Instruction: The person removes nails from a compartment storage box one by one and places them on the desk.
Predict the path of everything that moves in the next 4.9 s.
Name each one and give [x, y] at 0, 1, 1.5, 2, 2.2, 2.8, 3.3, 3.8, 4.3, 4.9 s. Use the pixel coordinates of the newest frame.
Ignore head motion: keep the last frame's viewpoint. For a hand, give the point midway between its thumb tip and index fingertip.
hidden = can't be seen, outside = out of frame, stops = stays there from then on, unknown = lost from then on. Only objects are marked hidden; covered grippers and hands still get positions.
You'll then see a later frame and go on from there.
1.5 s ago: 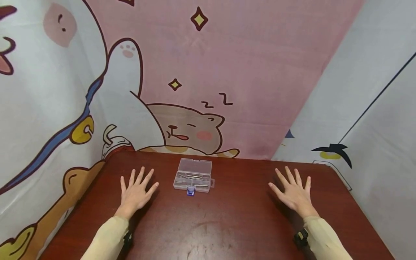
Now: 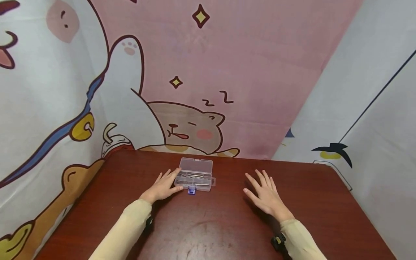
clear plastic compartment box: [194, 176] [217, 183] stops
left hand: [186, 178] [211, 189] [212, 184] stops
right hand: [250, 183] [234, 183] [228, 186] [225, 186] [224, 185] [222, 185] [220, 186] stops

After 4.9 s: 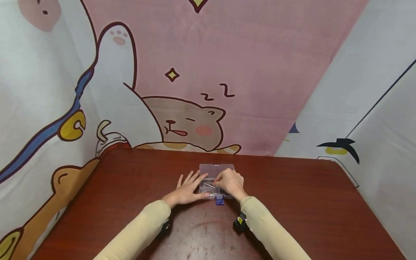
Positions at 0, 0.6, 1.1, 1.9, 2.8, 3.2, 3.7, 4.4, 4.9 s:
right hand: [218, 185] [218, 179] [223, 175] [245, 175] [264, 177] [264, 181] [264, 178] [249, 177] [236, 180]

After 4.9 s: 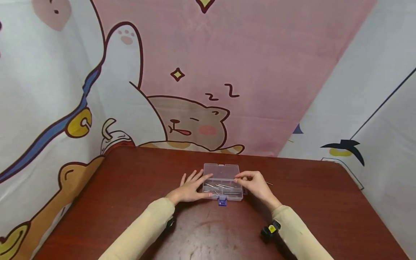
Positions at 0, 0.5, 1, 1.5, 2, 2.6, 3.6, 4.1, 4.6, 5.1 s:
right hand: [239, 180] [232, 182] [230, 184] [231, 185] [229, 186] [229, 186] [230, 187] [231, 187] [232, 186] [234, 184]

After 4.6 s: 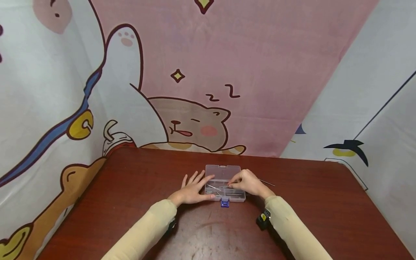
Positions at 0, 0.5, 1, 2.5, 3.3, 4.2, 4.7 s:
silver nail: [227, 186] [227, 185] [231, 183] [261, 180] [270, 184] hidden hidden
right hand: [233, 187] [235, 185] [240, 185] [269, 182] [278, 182] [265, 182] [254, 183]

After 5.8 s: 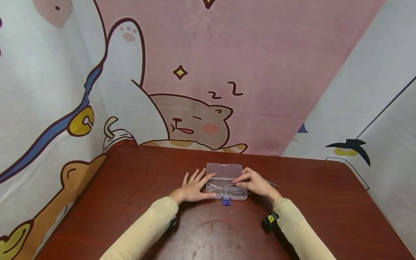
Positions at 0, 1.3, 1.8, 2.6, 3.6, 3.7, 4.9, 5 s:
silver nail: [231, 185] [232, 185] [233, 183] [242, 173] [258, 171] [262, 171] [270, 179] [271, 179]
right hand: [239, 185] [236, 186] [238, 185] [247, 174] [265, 173] [269, 173] [277, 179] [277, 177]

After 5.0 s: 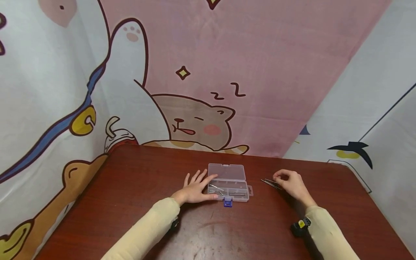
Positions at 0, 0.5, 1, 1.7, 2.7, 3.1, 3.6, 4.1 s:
right hand: [278, 179] [267, 177] [253, 181] [236, 184] [219, 184] stops

